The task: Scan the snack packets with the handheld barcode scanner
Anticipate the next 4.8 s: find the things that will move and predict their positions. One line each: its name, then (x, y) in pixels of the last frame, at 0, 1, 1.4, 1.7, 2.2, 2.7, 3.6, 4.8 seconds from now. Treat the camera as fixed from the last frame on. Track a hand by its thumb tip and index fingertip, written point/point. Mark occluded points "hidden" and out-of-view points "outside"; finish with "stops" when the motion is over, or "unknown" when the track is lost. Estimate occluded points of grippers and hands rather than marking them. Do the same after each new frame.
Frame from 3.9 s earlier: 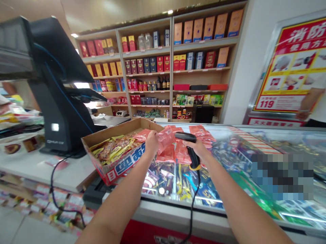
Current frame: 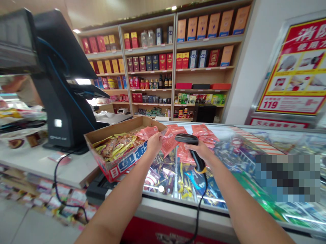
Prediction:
black handheld barcode scanner: (192, 148) (178, 134) (202, 141) (199, 146) (199, 147) (197, 153) (196, 153) (178, 134)
pink snack packet: (169, 143) (150, 133) (149, 132) (149, 132) (149, 132) (149, 132) (149, 132) hidden
pink snack packet: (184, 152) (184, 152) (184, 152) (187, 149) (183, 147) (171, 144) (171, 144) (140, 129)
left hand: (160, 137)/(163, 138) (149, 118)/(149, 116) (176, 137)/(171, 142) (179, 148)/(176, 151) (173, 145)/(173, 147) (164, 137)/(166, 139) (164, 137)/(165, 139) (156, 122)/(157, 121)
right hand: (184, 146)/(187, 149) (171, 130)/(173, 133) (194, 138)/(196, 140) (192, 143)/(194, 145) (191, 144)/(194, 146) (189, 153)/(190, 152) (188, 154)/(189, 153) (177, 131)/(177, 134)

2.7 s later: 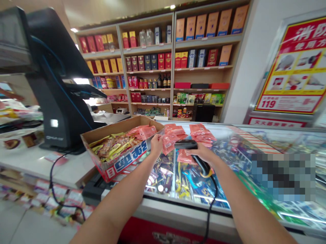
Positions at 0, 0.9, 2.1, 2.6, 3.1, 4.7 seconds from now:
black handheld barcode scanner: (194, 152) (193, 152) (176, 134) (206, 144) (197, 147) (194, 150)
pink snack packet: (168, 143) (168, 143) (138, 129) (146, 132) stops
pink snack packet: (185, 156) (185, 156) hidden (192, 151) (172, 140) (171, 140)
left hand: (162, 137)/(163, 139) (161, 137)/(163, 139) (153, 121)/(155, 120) (195, 156)/(189, 158) (164, 136)/(164, 138) (162, 135)/(163, 137)
right hand: (185, 152)/(187, 151) (185, 153)/(186, 152) (174, 130)/(174, 133) (201, 138)/(201, 142) (190, 145)/(192, 147) (186, 149)/(187, 149)

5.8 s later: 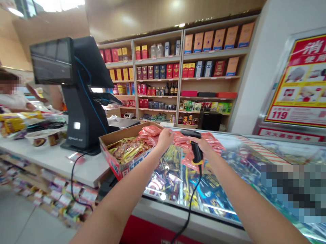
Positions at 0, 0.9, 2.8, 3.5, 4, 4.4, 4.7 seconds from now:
black handheld barcode scanner: (195, 143) (205, 158) (182, 139) (213, 145) (213, 144) (210, 144) (201, 151)
pink snack packet: (190, 161) (181, 152) hidden (150, 131) stops
small stack of pink snack packets: (181, 140) (181, 140) (181, 140) (189, 139) (189, 144) (189, 149) (188, 154)
left hand: (172, 132)/(172, 133) (170, 144)/(171, 145) unknown
right hand: (187, 138)/(190, 141) (197, 156)/(198, 156) (174, 136)/(178, 138) (210, 139)/(209, 143) (208, 139)/(206, 144) (206, 140)/(205, 145) (196, 146)/(198, 151)

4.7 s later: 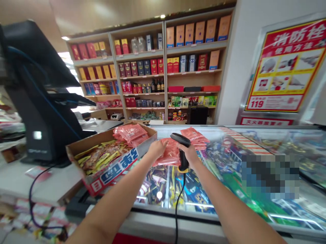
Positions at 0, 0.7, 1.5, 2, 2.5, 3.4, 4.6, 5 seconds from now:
black handheld barcode scanner: (182, 148) (181, 151) (176, 154) (164, 140) (167, 144) (183, 151) (186, 152) (186, 152)
pink snack packet: hidden (161, 143) (156, 140) hidden hidden (125, 131) stops
pink snack packet: hidden hidden hidden hidden hidden (170, 153) (163, 146) (163, 146)
left hand: (167, 142)/(163, 147) (150, 141)/(150, 144) (147, 141)/(148, 143) unknown
right hand: (177, 144)/(179, 148) (173, 149)/(175, 151) (168, 154)/(171, 154) (157, 138)/(160, 141) (160, 140)/(163, 143) (176, 148)/(179, 150) stops

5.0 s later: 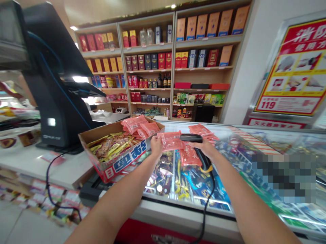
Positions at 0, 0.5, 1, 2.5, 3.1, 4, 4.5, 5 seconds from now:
black handheld barcode scanner: (197, 147) (189, 142) (171, 133) (197, 147) (194, 149) (187, 140) (198, 145) (199, 149)
pink snack packet: (171, 141) (154, 132) (137, 123) (137, 124) (137, 124) hidden hidden hidden
pink snack packet: (189, 156) (189, 156) (189, 156) (176, 134) (173, 132) (151, 124) stops
right hand: (188, 144)/(191, 145) (181, 139)/(184, 141) (164, 128)/(165, 131) (188, 144)/(191, 145) (186, 146)/(189, 148) (179, 138)/(181, 139) (192, 142)/(194, 145) (193, 145)/(194, 147)

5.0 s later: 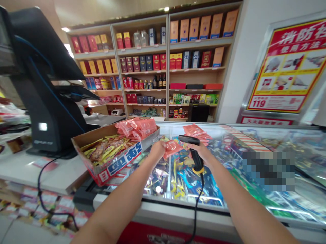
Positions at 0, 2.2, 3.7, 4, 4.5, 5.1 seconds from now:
black handheld barcode scanner: (193, 148) (159, 142) (196, 139) (184, 148) (189, 139) (184, 149)
pink snack packet: hidden (124, 132) (120, 144) stops
stack of pink snack packets: (197, 133) (197, 133) (183, 136) (166, 140) (165, 148) (165, 148)
right hand: (186, 145)/(188, 147) (151, 139)/(153, 141) (193, 133)/(192, 138) (180, 143)/(178, 146) (183, 136)/(182, 137) (177, 152)/(177, 149)

